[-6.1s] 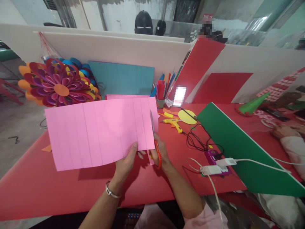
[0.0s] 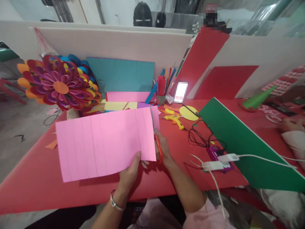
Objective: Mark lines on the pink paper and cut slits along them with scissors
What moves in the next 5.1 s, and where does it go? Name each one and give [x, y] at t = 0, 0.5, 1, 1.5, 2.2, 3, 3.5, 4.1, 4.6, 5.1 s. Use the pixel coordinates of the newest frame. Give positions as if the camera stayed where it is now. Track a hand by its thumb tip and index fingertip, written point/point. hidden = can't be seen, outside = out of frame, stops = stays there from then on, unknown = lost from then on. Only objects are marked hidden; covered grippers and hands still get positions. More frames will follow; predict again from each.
large pink lined paper sheet: [108, 142] [110, 144] [115, 142] [100, 122] [124, 94] [112, 97] [106, 96] [110, 96] [107, 96] [107, 96]
scissors with orange and yellow handles: [156, 135] [155, 136] [153, 135] [157, 132] [160, 130] [157, 132] stops
left hand: [141, 151]/[145, 164] [140, 152]/[144, 165] [140, 151]/[143, 163] [139, 132]/[141, 141] [140, 107]/[140, 108] [142, 110]/[141, 111] [144, 111]/[144, 111] [145, 112]/[144, 110] stops
right hand: [149, 138]/[147, 136] [148, 139]/[145, 135] [148, 139]/[144, 137] [154, 130]/[150, 136] [155, 130]/[153, 131] [152, 135]/[148, 132] [152, 135]/[148, 130] [153, 135]/[149, 127] stops

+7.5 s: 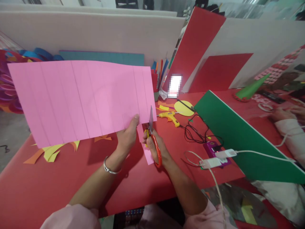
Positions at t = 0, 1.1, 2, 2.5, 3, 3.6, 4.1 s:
right hand: [146, 139]/[143, 138] [146, 138]/[142, 133] stops

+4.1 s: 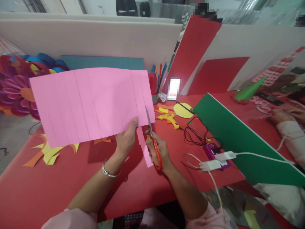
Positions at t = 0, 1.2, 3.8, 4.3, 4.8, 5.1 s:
large pink lined paper sheet: [94, 105] [111, 105] [87, 127] [87, 128] [91, 128] [94, 127]
left hand: [136, 118]/[134, 117] [133, 114]/[132, 118] [128, 133]/[132, 137] [131, 135]/[136, 140] [131, 135]/[136, 141] [132, 136]/[131, 134]
right hand: [145, 138]/[142, 133] [143, 139]/[152, 121] [142, 151]/[136, 137] [144, 152]/[139, 139] [144, 151]/[140, 139] [142, 149]/[138, 136]

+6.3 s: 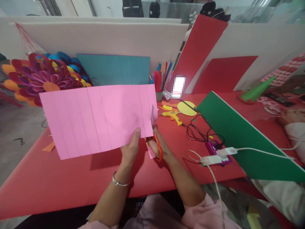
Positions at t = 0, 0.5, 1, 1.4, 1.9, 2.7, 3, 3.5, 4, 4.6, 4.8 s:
large pink lined paper sheet: [102, 119] [103, 119] [99, 120] [102, 119] [99, 121] [99, 122] [100, 121] [102, 122] [104, 121] [95, 123] [95, 122]
left hand: [139, 128]/[132, 123] [138, 128]/[132, 123] [137, 128]/[131, 123] [137, 128]/[131, 124] [137, 128]/[131, 122] [138, 128]/[131, 124] [137, 128]/[131, 124] [137, 128]/[132, 125] [131, 128]/[127, 124] stops
right hand: [149, 142]/[143, 127] [149, 142]/[144, 132] [149, 143]/[145, 134] [149, 142]/[144, 132] [150, 142]/[144, 132] [149, 141]/[144, 135] [149, 140]/[145, 136] [149, 140]/[144, 136] [150, 138]/[147, 137] [148, 134]/[148, 133] [149, 134]/[148, 133]

